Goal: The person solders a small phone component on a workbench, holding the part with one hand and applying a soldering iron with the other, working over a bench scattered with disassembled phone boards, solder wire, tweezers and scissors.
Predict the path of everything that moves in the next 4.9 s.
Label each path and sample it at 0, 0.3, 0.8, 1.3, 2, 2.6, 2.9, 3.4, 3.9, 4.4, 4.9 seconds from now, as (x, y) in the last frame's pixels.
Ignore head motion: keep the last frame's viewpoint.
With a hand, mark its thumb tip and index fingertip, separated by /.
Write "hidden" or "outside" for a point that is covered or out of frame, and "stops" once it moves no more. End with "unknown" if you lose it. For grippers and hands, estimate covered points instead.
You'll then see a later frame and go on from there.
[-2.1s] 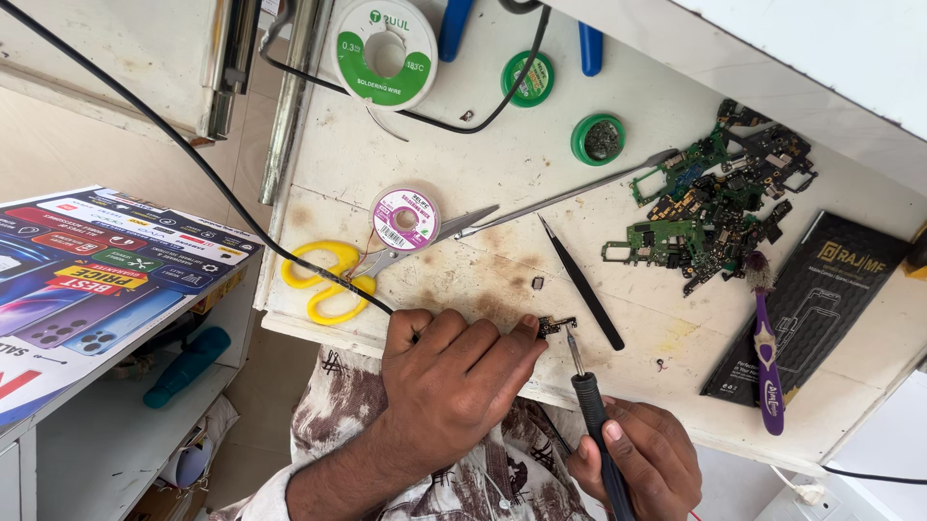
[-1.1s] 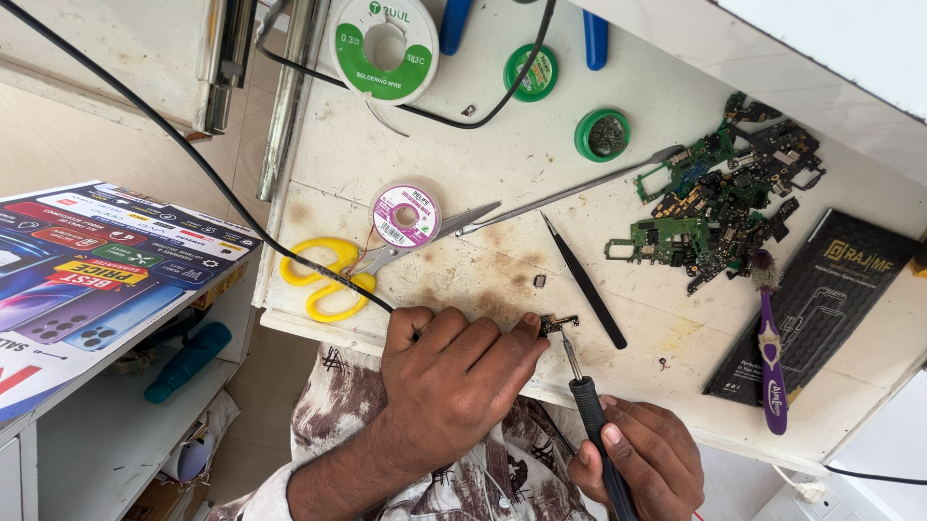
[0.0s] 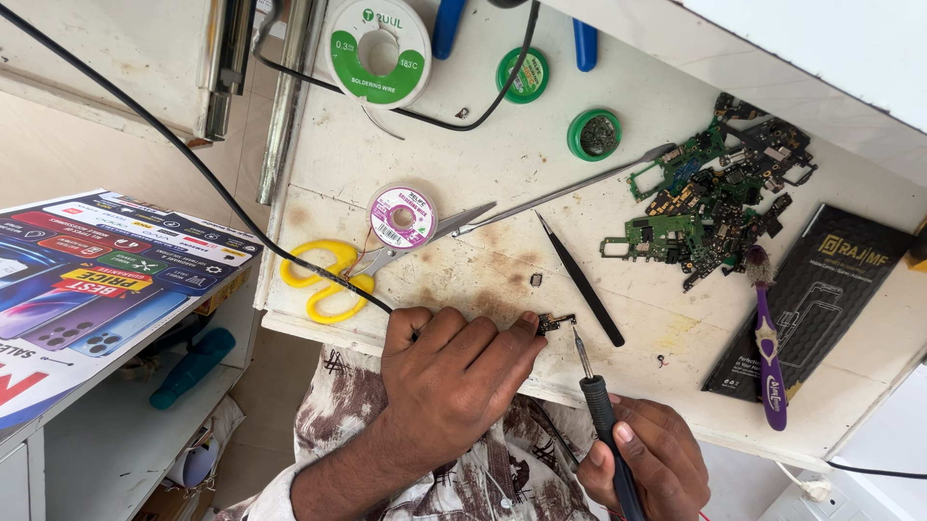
soldering iron: (604, 420) (606, 420) (609, 422) (598, 404) (581, 387) (569, 392) (567, 394) (567, 391) (559, 392) (567, 381) (574, 365)
left hand: (538, 338)/(523, 331) (540, 341)/(525, 332) (538, 336)/(523, 333) (533, 325)/(525, 299) (521, 304)/(513, 283) (509, 309)/(501, 289) (506, 310)/(498, 290) (505, 309)/(499, 290) (507, 308)/(499, 289) (512, 300)/(503, 277) (485, 255)/(483, 234)
right hand: (605, 428)/(626, 423) (601, 427)/(625, 420) (609, 428)/(633, 422) (589, 401)/(613, 396) (572, 377)/(591, 370) (561, 385)/(577, 381) (558, 389)/(575, 382) (556, 385)/(572, 379) (545, 387)/(564, 382) (562, 379)/(581, 370) (576, 360)/(592, 350)

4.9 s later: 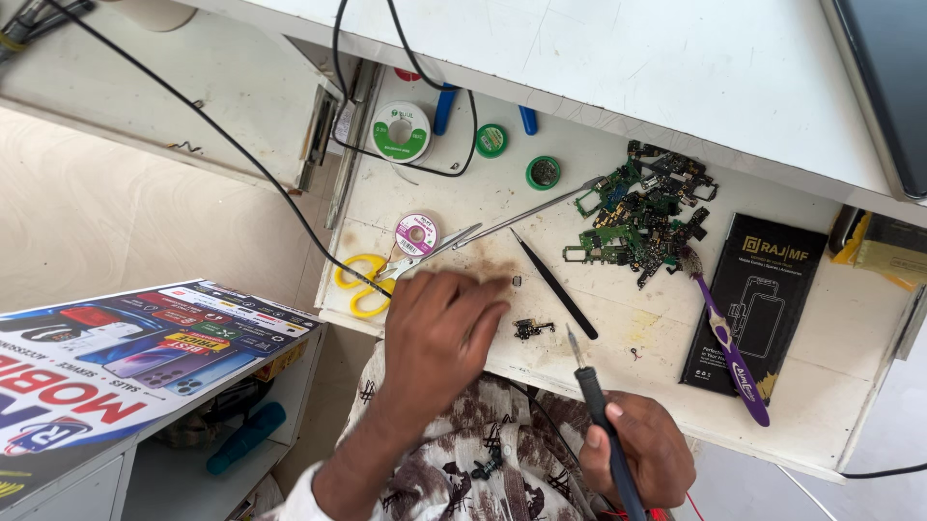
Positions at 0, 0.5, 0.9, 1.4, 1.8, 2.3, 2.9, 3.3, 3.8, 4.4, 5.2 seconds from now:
soldering iron: (601, 420) (612, 390) (636, 400) (653, 416) (610, 429) (605, 427) (605, 430) (609, 437) stops
left hand: (503, 306)/(500, 287) (507, 288)/(510, 278) (513, 288)/(526, 270) (512, 308)/(521, 294) (522, 327)/(549, 316) (519, 336)/(538, 323) (520, 337)/(538, 327) (524, 345)/(535, 337) stops
right hand: (603, 415)/(618, 403) (613, 404)/(635, 380) (641, 413)/(665, 390) (654, 434)/(674, 413) (610, 448)/(635, 434) (602, 436)/(622, 431) (604, 437)/(624, 437) (605, 450)/(630, 439) (611, 453)/(636, 438) (605, 452)/(630, 438) (608, 448)/(630, 432)

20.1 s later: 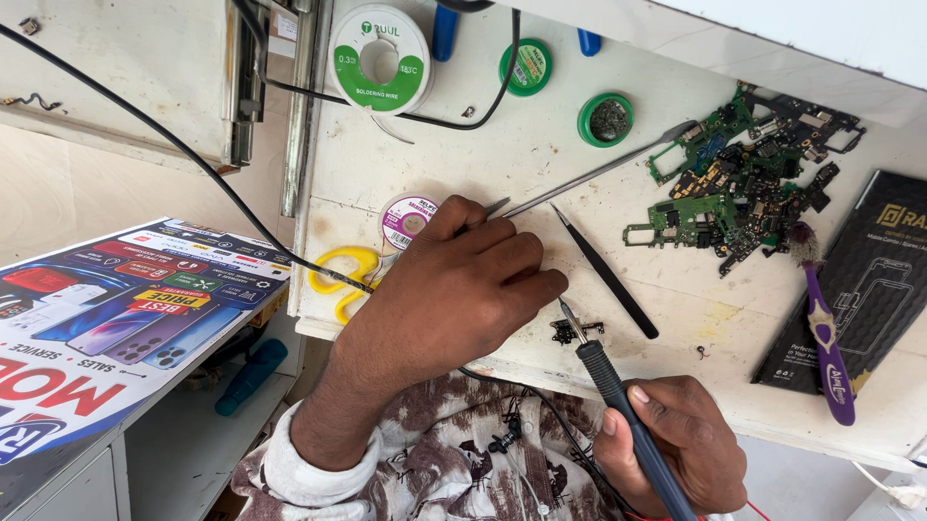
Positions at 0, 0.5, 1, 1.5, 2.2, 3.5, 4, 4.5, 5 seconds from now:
soldering iron: (621, 407) (631, 401) (630, 380) (618, 376) (605, 392) stops
left hand: (528, 305)/(551, 284) (528, 301)/(549, 280) (505, 291)/(525, 275) (513, 298)/(515, 277) (513, 311)/(519, 294) stops
right hand: (611, 398)/(641, 393) (628, 400)/(657, 395) (624, 374)/(661, 369) (603, 367)/(647, 360) (602, 390)/(624, 371) stops

